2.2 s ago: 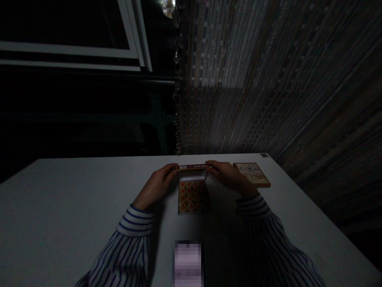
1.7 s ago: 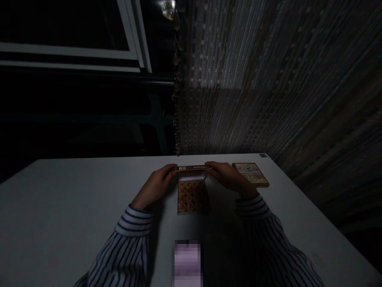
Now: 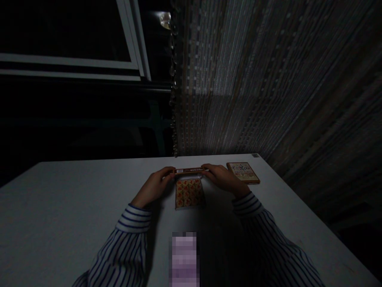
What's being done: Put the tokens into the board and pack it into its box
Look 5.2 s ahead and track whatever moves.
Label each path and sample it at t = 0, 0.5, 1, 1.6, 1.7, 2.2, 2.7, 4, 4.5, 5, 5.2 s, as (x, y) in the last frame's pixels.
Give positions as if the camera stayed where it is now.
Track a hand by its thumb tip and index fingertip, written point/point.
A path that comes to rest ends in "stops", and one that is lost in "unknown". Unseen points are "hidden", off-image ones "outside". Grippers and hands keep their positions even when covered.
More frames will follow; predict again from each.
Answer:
small square cardboard game box: (189, 186) (189, 187) (189, 189) stops
left hand: (175, 173)/(177, 170) (174, 177)/(177, 173) (174, 181)/(176, 173) (175, 185)/(177, 178) (174, 186)/(177, 178) (173, 190)/(177, 182) (174, 193)/(178, 184) (176, 202)/(181, 192) (176, 206)/(181, 196) (176, 208)/(181, 198) (175, 209)/(180, 199)
right hand: (204, 172)/(200, 169) (205, 175)/(200, 171) (205, 178)/(200, 174) (206, 182)/(201, 178) (206, 183)/(201, 178) (206, 189)/(201, 180) (206, 192)/(200, 183) (207, 200)/(203, 194) (209, 202)/(204, 197) stops

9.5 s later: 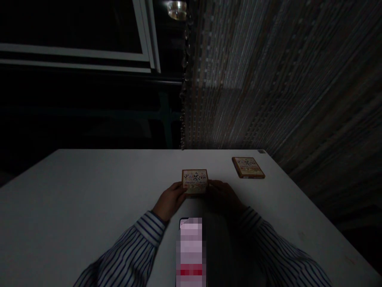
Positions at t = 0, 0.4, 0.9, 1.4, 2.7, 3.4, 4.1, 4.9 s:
left hand: (187, 195)/(189, 189) (192, 184)/(192, 176) (191, 184)/(190, 173) (190, 185)/(190, 173) (195, 181)/(194, 171) (194, 194)/(193, 179) (184, 183)/(185, 179) (185, 176)/(185, 177)
right hand: (209, 194)/(205, 186) (208, 193)/(205, 189) (199, 182)/(195, 174) (200, 179)/(195, 171) (203, 192)/(201, 179) (202, 193)/(200, 179) (208, 182)/(204, 176) (207, 182)/(204, 179)

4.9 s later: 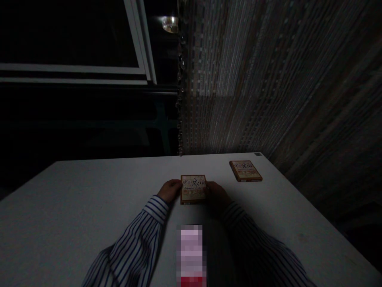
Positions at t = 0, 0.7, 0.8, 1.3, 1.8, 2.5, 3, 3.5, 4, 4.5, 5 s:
small square cardboard game box: (193, 189) (194, 189) (194, 189) (193, 188) (193, 188) (192, 187) (193, 188) (198, 186) (206, 184) (217, 185) (227, 188)
right hand: (205, 188)/(202, 184) (206, 188)/(203, 184) (206, 188)/(203, 184) (206, 188)/(203, 183) (206, 187)/(203, 182) (203, 183)/(199, 184) (205, 182)/(202, 184) (210, 181)/(211, 180) (219, 181)/(217, 179) (230, 184)/(226, 181) (242, 187)/(237, 183)

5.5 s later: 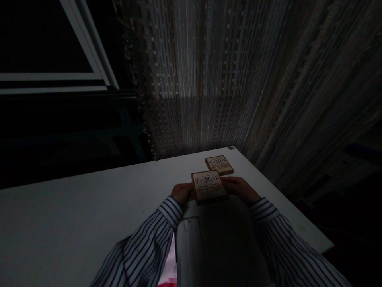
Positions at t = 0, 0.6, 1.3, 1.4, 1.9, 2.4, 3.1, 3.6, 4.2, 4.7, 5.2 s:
small square cardboard game box: (209, 186) (220, 187) (229, 189) (230, 190) (234, 191) (235, 191) (234, 190) (234, 190) (233, 190) stops
left hand: (197, 182)/(196, 190) (210, 185)/(208, 188) (218, 187)/(215, 191) (219, 187)/(215, 191) (223, 189)/(221, 193) stops
right hand: (222, 183)/(217, 180) (233, 184)/(227, 183) (242, 187)/(238, 185) (243, 187)/(239, 185) (247, 187)/(242, 186) (247, 187)/(242, 187) (246, 186)/(241, 185) (245, 186)/(240, 184) (246, 186)/(241, 182) (240, 192)/(234, 182) (236, 192)/(229, 181)

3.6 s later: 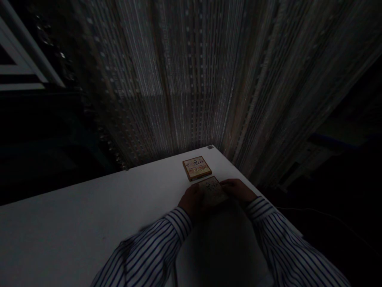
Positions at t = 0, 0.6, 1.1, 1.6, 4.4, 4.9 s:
right hand: (220, 188)/(217, 186) (221, 188)/(217, 183) (216, 194)/(211, 184) (212, 194)/(205, 184) (220, 201)/(214, 189) (221, 201)/(214, 189)

